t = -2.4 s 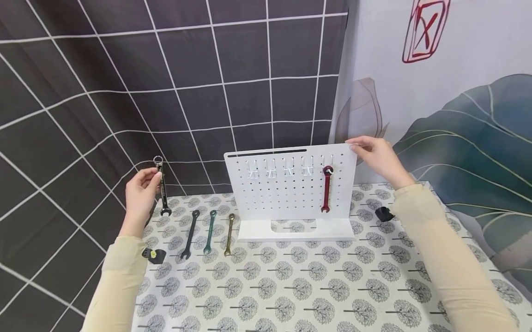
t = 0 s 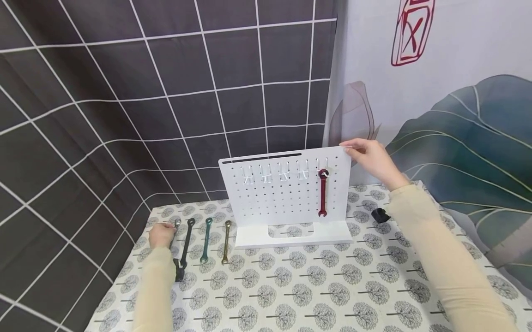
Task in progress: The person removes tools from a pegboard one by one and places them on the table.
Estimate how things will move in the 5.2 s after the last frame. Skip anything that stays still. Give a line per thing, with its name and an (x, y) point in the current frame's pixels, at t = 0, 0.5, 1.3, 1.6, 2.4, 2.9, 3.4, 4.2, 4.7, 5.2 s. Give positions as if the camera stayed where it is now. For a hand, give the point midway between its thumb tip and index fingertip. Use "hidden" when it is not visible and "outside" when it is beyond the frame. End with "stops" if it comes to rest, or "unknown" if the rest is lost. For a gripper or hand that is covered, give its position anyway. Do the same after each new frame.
left hand: (174, 232) (175, 228) (204, 203) (222, 200) (275, 197) (303, 194) (316, 191) (327, 193) (331, 193) (332, 195)

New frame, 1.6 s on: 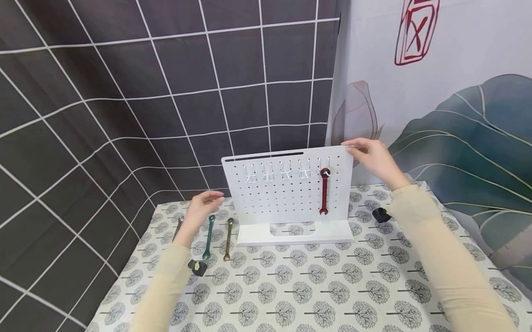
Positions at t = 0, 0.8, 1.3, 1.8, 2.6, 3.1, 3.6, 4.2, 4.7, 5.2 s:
red combination wrench: (324, 192) (324, 192) (324, 192) (324, 192) (324, 192) (326, 194) (328, 197) (332, 197) (323, 197) (303, 190)
left hand: (225, 198) (277, 195) (305, 193) (318, 190) (328, 192) (332, 192) (334, 194) (338, 195) (330, 194) (310, 187)

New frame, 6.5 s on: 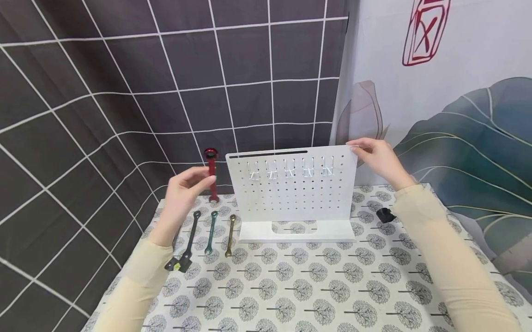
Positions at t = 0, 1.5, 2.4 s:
red combination wrench: (213, 177) (149, 218) (155, 238)
left hand: (216, 175) (151, 211) (158, 233)

